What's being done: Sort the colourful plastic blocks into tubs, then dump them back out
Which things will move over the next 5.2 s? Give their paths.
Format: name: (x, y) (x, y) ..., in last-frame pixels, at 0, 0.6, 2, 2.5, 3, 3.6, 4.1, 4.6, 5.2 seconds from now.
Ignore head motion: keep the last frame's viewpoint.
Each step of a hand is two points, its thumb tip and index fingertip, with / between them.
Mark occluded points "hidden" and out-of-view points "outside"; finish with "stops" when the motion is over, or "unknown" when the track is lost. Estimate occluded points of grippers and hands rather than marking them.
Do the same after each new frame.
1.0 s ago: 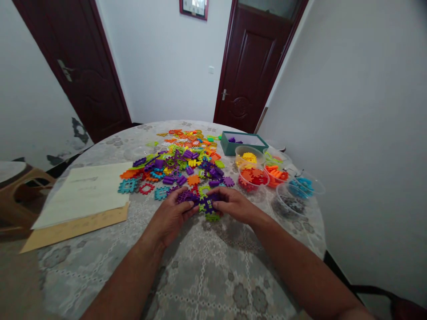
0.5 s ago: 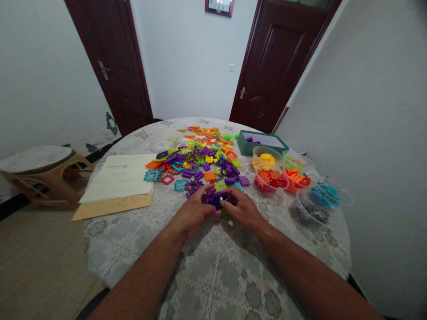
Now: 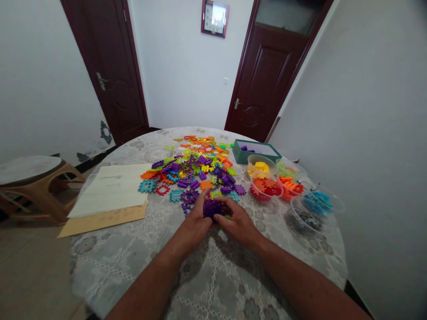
bunch of purple blocks: (214, 208) (229, 203) (230, 206) (235, 203) (224, 191) (206, 204) (205, 207) (200, 204) (176, 194)
left hand: (214, 221)/(209, 190) (219, 220)/(216, 196) unknown
right hand: (216, 217)/(213, 200) (228, 208)/(223, 195) (230, 210)/(227, 202) (234, 208)/(230, 202) (229, 196)/(225, 190) (209, 212)/(208, 208) (208, 217)/(205, 203) (216, 208)/(210, 191) (205, 219)/(202, 205)

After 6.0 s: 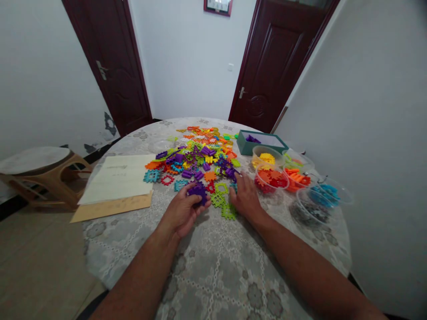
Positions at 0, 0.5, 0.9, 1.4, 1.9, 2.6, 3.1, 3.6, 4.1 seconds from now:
bunch of purple blocks: (196, 192) (196, 193) (196, 194) (196, 195) (204, 201) (201, 195) (197, 188) (216, 196) (217, 200)
left hand: (203, 199)/(197, 184) (201, 198)/(196, 183) (199, 197)/(195, 182) (196, 195)/(193, 184) (208, 203)/(203, 186) (201, 196)/(195, 183) (204, 193)/(193, 178) (216, 206)/(221, 188) (220, 212)/(221, 186)
right hand: (232, 188)/(234, 174) (223, 195)/(226, 193) (237, 187)/(237, 177) (232, 187)/(231, 178) (210, 214)/(206, 192) (232, 184)/(228, 176) (218, 192)/(219, 186) (222, 187)/(213, 193) (218, 205)/(210, 192)

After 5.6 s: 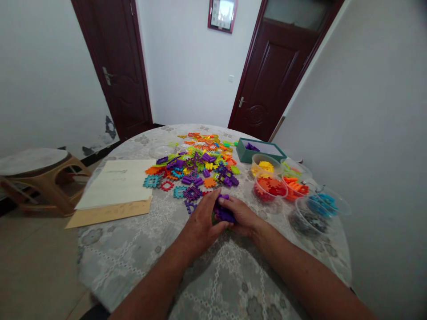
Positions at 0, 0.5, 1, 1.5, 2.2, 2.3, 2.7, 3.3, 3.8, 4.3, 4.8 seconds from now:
bunch of purple blocks: (224, 212) (256, 167) (261, 142) hidden hidden hidden hidden hidden hidden hidden hidden
teal square block: (229, 208) (229, 208) (229, 208) (229, 208) (234, 207) (234, 206) (226, 213) (248, 192) (292, 207) (260, 230) (220, 212)
left hand: (225, 222)/(223, 190) (199, 192)/(194, 182) (197, 191)/(193, 185) (191, 192)/(191, 187) (199, 207)/(204, 198) (201, 208)/(206, 199) (210, 215)/(213, 206) (211, 217)/(214, 208) (209, 215)/(213, 206) (209, 217)/(213, 208) (219, 214)/(220, 207)
right hand: (219, 200)/(217, 200) (252, 162)/(250, 162) (261, 140)/(261, 137) (249, 150)/(249, 144) (232, 214)/(231, 200) (233, 212)/(233, 202) (230, 220)/(227, 215) (245, 196)/(246, 196) (292, 207)/(289, 196) (263, 232)/(262, 233) (223, 212)/(220, 212)

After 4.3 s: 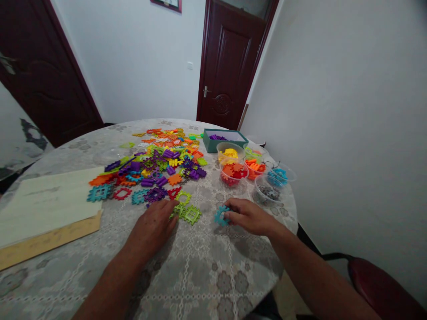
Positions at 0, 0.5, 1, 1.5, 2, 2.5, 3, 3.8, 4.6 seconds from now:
teal square block: (222, 215) (183, 209) (162, 202) (162, 202) (125, 193) (123, 194) (123, 196) (128, 196) (133, 198)
lime green square block: (191, 214) (193, 214) (195, 214) (193, 205) (186, 199) (187, 194) (178, 214) (172, 216) (168, 217)
lime green lattice square block: (180, 210) (180, 210) (180, 210) (180, 210) (180, 210) (180, 210) (177, 221) (164, 214) (165, 212)
lime green ring block: (183, 198) (183, 198) (183, 198) (183, 198) (183, 199) (182, 199) (173, 218) (166, 215) (164, 217)
left hand: (174, 216)/(179, 206) (181, 212)/(183, 204) (162, 206)/(162, 198) (158, 204)/(159, 194) (122, 198)/(122, 188) (117, 198)/(118, 188) (121, 199)/(121, 188) (127, 197)/(126, 188) (126, 200)/(127, 189)
right hand: (225, 216)/(225, 217) (186, 208)/(183, 209) (193, 222)/(190, 206) (192, 213)/(189, 199) (185, 201)/(186, 195) (187, 198)/(190, 195) (179, 218)/(180, 215) (177, 220)/(172, 217) (174, 224)/(166, 214)

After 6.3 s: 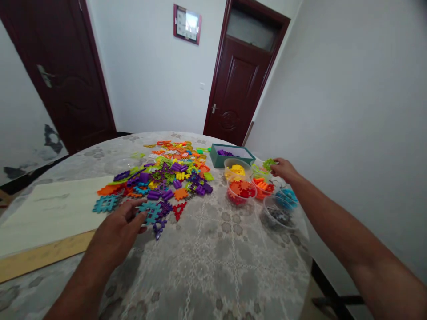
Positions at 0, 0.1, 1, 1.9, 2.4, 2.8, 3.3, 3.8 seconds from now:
teal square block: (149, 212) (151, 211) (146, 213) (150, 216) (156, 213) (154, 210) (148, 212) (161, 219)
red triangle block: (179, 210) (179, 210) (180, 212) (170, 222) (169, 222) (198, 189) (241, 181) hidden
left hand: (153, 211)/(149, 202) (153, 211)/(150, 202) (145, 211)/(145, 204) (147, 216)/(145, 212) (156, 212)/(152, 212) (155, 208)/(150, 209) (149, 210)/(145, 212) (161, 214)/(160, 219)
right hand: (268, 168)/(269, 163) (270, 165)/(273, 162) (186, 214)/(178, 206) (166, 221)/(171, 219) (166, 220)/(172, 219) (198, 193)/(196, 180) (242, 178)/(243, 176) (191, 203)/(189, 201)

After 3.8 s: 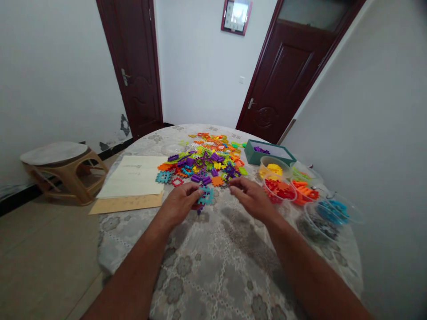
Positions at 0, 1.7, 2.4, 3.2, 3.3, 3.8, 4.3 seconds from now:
bunch of mixed colour blocks: (227, 172) (227, 172) (226, 173) (222, 202) (223, 212) (227, 218) (229, 216)
left hand: (207, 191)/(204, 196) (194, 199)/(196, 192) (197, 208)/(201, 192) (208, 220)/(212, 198) (213, 225)/(214, 198) (225, 249)/(234, 215) (208, 223)/(214, 212)
right hand: (230, 189)/(227, 186) (260, 164)/(257, 160) (231, 154)/(234, 156) (222, 184)/(224, 179) (222, 187)/(221, 180) (236, 215)/(228, 200) (236, 200)/(232, 192)

